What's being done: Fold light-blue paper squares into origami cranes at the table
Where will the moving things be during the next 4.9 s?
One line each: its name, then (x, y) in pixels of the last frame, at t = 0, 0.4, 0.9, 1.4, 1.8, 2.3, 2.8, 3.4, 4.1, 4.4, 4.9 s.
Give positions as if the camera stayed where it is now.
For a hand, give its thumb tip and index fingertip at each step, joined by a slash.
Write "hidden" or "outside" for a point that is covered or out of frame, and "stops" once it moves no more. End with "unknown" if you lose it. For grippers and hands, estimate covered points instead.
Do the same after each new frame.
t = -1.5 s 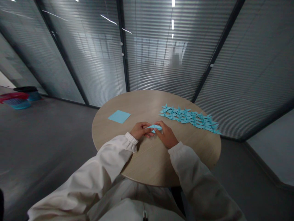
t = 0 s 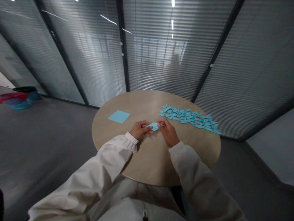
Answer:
left hand: (154, 128)/(152, 126) (155, 128)/(152, 127) (156, 132)/(153, 128) (153, 129)/(151, 126) (156, 132)/(155, 129) (155, 130)/(155, 129) (155, 129)/(155, 130) (156, 130)/(156, 132) (153, 124)/(155, 128) stops
right hand: (159, 125)/(158, 123) (155, 130)/(157, 123) (156, 130)/(158, 125) (157, 129)/(157, 123) (157, 127)/(154, 124) (157, 127)/(153, 125) (158, 127)/(154, 127) (157, 128)/(155, 128) (159, 127)/(152, 126) (160, 126)/(154, 123) (157, 127)/(156, 129)

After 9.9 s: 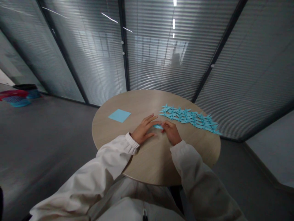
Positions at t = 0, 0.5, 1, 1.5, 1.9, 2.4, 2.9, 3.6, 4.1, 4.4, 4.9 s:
partly folded light-blue origami paper: (158, 127) (153, 126) (155, 128) (154, 129) (154, 128) (155, 126) (155, 127) (155, 128) (155, 127) (155, 123) (152, 123)
left hand: (157, 134)/(160, 124) (155, 128)/(156, 126) (156, 128)/(157, 130) (156, 125)/(154, 131) (155, 125)/(156, 127) (154, 126)/(155, 125) (154, 126)/(155, 126) (153, 125)/(154, 127) (152, 124)/(153, 128) (155, 127)/(152, 117) (155, 127)/(152, 118)
right hand: (162, 124)/(161, 127) (159, 125)/(157, 123) (159, 126)/(155, 126) (159, 128)/(153, 127) (158, 126)/(155, 123) (158, 126)/(155, 124) (159, 125)/(156, 126) (159, 125)/(156, 127) (161, 124)/(156, 126) (162, 123)/(159, 123) (159, 126)/(155, 123)

